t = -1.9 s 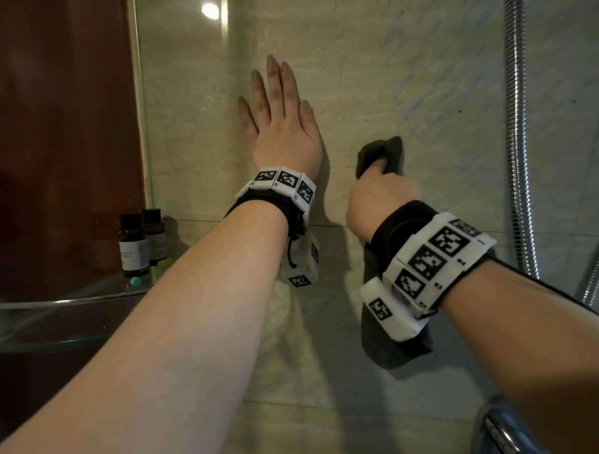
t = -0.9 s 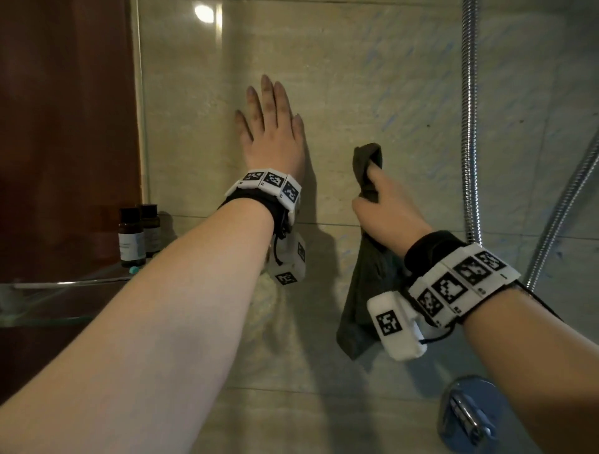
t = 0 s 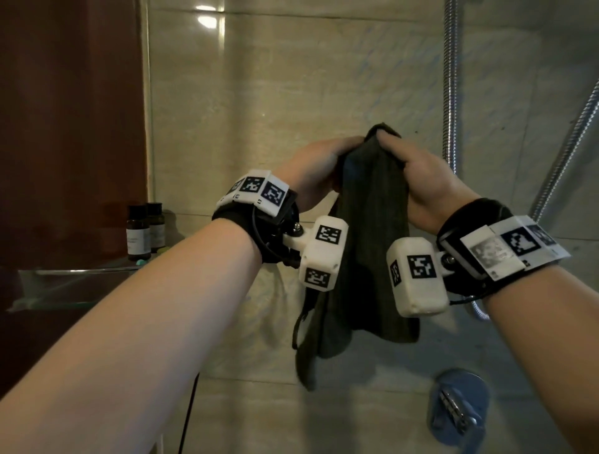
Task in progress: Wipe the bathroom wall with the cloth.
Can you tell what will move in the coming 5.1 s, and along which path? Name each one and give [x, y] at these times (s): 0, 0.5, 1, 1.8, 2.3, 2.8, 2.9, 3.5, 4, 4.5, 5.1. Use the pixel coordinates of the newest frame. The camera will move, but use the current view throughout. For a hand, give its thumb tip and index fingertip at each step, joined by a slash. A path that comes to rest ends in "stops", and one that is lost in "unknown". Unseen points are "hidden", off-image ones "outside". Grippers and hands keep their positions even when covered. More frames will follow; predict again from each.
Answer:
dark green cloth: [367, 239] [357, 270] [327, 294] [277, 202] [267, 177] [278, 175] [284, 168] [291, 156] [296, 158] [308, 155] [312, 148]
left hand: [360, 141]/[378, 152] [350, 144]/[369, 185] [324, 131]/[348, 147] [314, 89]/[313, 79] [314, 100]/[324, 98] [322, 99]/[338, 96] [324, 81]/[341, 73] [328, 68]/[339, 55] [318, 59]/[332, 45] [328, 52]/[354, 35] [334, 41]/[359, 20]
right hand: [372, 135]/[345, 158] [377, 154]/[356, 172] [369, 165]/[364, 164] [329, 185]/[321, 157] [331, 185]/[321, 155] [331, 184]/[322, 156] [330, 186]/[321, 155] [331, 186]/[322, 160] [330, 187]/[324, 165] [335, 188]/[333, 177] [357, 213]/[346, 191]

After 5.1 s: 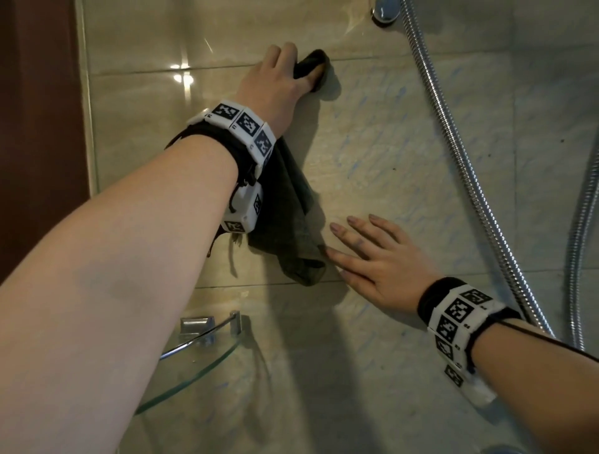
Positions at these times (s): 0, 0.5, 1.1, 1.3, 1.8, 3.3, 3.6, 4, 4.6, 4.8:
dark green cloth: [283, 197] [274, 202] [285, 201] [292, 212] [293, 225] [289, 245] [274, 245] [272, 255] [271, 255] [284, 271]
left hand: [290, 86]/[314, 62] [288, 102]/[311, 82] [286, 98]/[306, 68] [300, 111]/[324, 89] [305, 128]/[330, 113] [316, 152]/[338, 141] [298, 146]/[319, 138] [302, 161]/[327, 160] [305, 162]/[329, 157] [324, 173]/[349, 166]
right hand: [341, 266]/[326, 242] [351, 272]/[334, 243] stops

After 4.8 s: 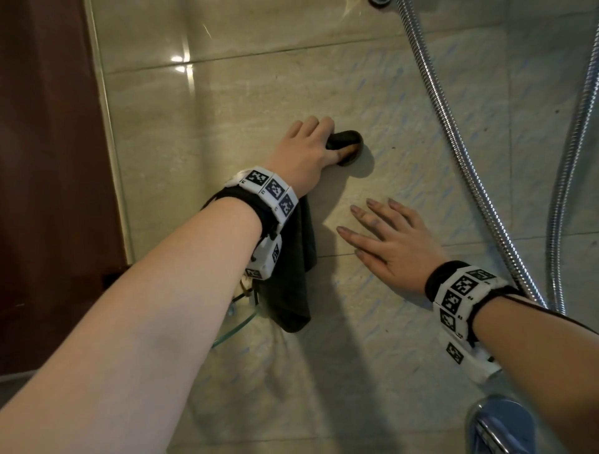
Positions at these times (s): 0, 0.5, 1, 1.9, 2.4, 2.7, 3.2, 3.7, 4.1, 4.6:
dark green cloth: [294, 248] [292, 250] [290, 257] [325, 293] [337, 289] [360, 299] [368, 307] [431, 295] [406, 305] [413, 302]
left hand: [328, 155]/[351, 147] [323, 157]/[348, 149] [310, 165]/[331, 171] [304, 177]/[318, 175] [291, 188]/[303, 192] [325, 229]/[329, 237] [326, 223]/[317, 202] [346, 191]/[322, 158] stops
right hand: [357, 246]/[341, 220] [358, 247]/[341, 222] [360, 251]/[345, 230] [322, 207]/[316, 206] [346, 228]/[332, 228] [376, 213]/[361, 206] [382, 250]/[415, 221] [412, 264]/[423, 210] [401, 255]/[380, 205] [394, 246]/[383, 198]

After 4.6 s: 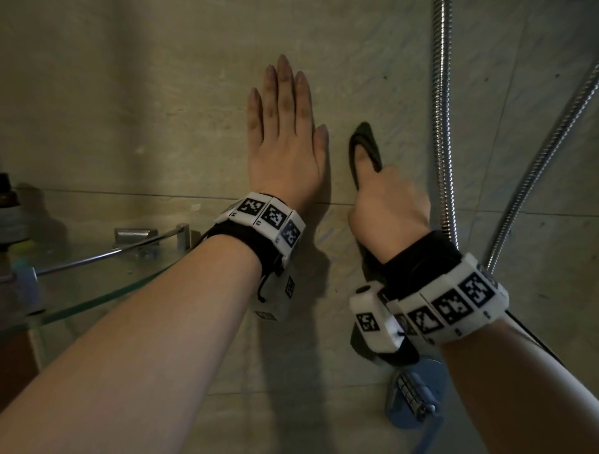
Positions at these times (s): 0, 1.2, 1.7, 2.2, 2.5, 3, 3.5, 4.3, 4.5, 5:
dark green cloth: [371, 264] [386, 273] [382, 282] [389, 310] [422, 325] [427, 322] [440, 369] [472, 270] [461, 269] [436, 263]
chrome shower hose: [443, 126] [443, 126] [443, 126] [443, 126] [443, 126] [443, 126] [443, 126] [374, 133] [383, 130] [364, 134]
left hand: [321, 121]/[295, 69] [321, 122]/[295, 70] [320, 121]/[293, 69] [374, 144]/[302, 100] [390, 172]/[311, 121] [391, 174]/[311, 121] [383, 187]/[314, 123] [400, 161]/[308, 101] [403, 171]/[306, 102] [399, 179]/[307, 104]
right hand: [362, 200]/[360, 142] [385, 209]/[415, 159] [385, 220]/[415, 173] [391, 251]/[393, 197] [403, 257]/[422, 200] [412, 250]/[422, 205] [419, 300]/[398, 227] [479, 200]/[486, 126] [439, 203]/[430, 141] [430, 193]/[427, 146]

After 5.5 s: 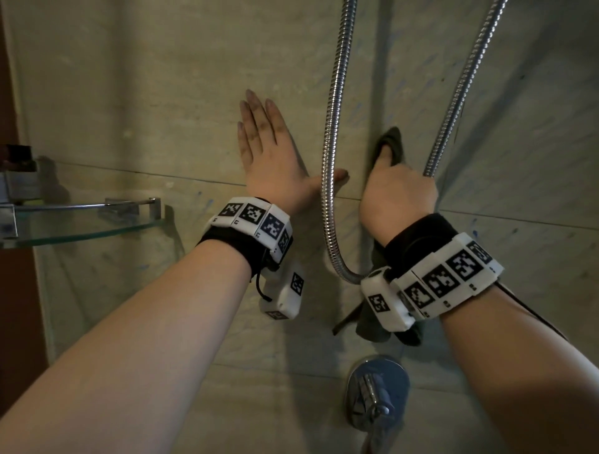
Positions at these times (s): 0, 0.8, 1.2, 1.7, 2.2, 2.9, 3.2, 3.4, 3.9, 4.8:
dark green cloth: [379, 255] [366, 287] [378, 290] [374, 304] [372, 303] [397, 293] [395, 305] [388, 286] [389, 300] [380, 290]
chrome shower hose: [331, 136] [329, 140] [346, 144] [342, 146] [337, 146] [347, 140] [349, 145] [332, 143] [339, 148] [333, 144]
left hand: [348, 171]/[265, 101] [348, 169]/[265, 102] [344, 169]/[265, 103] [346, 170]/[265, 104] [346, 170]/[264, 106] [371, 171]/[284, 114] stops
right hand: [378, 179]/[385, 140] [350, 212]/[353, 193] [370, 215]/[377, 195] [370, 231]/[381, 196] [365, 234]/[378, 201] [395, 222]/[403, 178] [384, 238]/[406, 191] [382, 222]/[395, 179] [380, 235]/[402, 205] [372, 226]/[386, 187]

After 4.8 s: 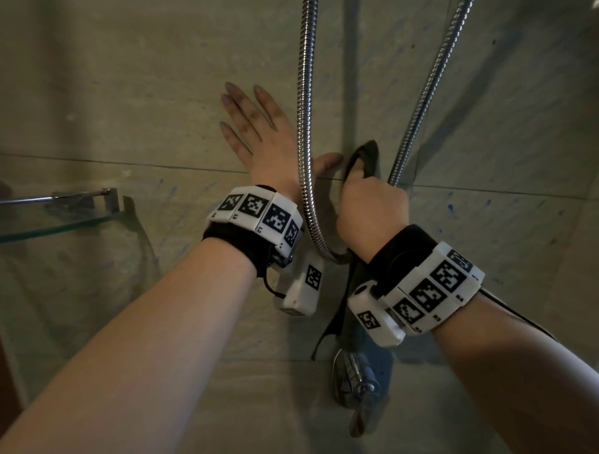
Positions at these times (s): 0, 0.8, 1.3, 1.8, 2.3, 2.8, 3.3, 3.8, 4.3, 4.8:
dark green cloth: [359, 271] [362, 263] [379, 261] [371, 236] [395, 238] [378, 270] [391, 227] [383, 265] [354, 236] [278, 153]
chrome shower hose: [304, 122] [307, 120] [322, 120] [311, 118] [331, 113] [317, 115] [326, 115] [318, 113] hidden hidden
left hand: [341, 152]/[251, 90] [341, 152]/[253, 90] [340, 155]/[251, 90] [339, 159]/[254, 90] [331, 160]/[253, 89] [340, 158]/[254, 90] [333, 161]/[254, 90] [328, 166]/[264, 102] [285, 134]/[269, 89] outside
right hand: [348, 206]/[361, 165] [354, 197]/[364, 151] [373, 193]/[403, 153] [368, 164]/[368, 120] [399, 175]/[420, 125] [373, 206]/[386, 196] [393, 168]/[415, 111] [383, 199]/[412, 161] [346, 156]/[358, 100] outside

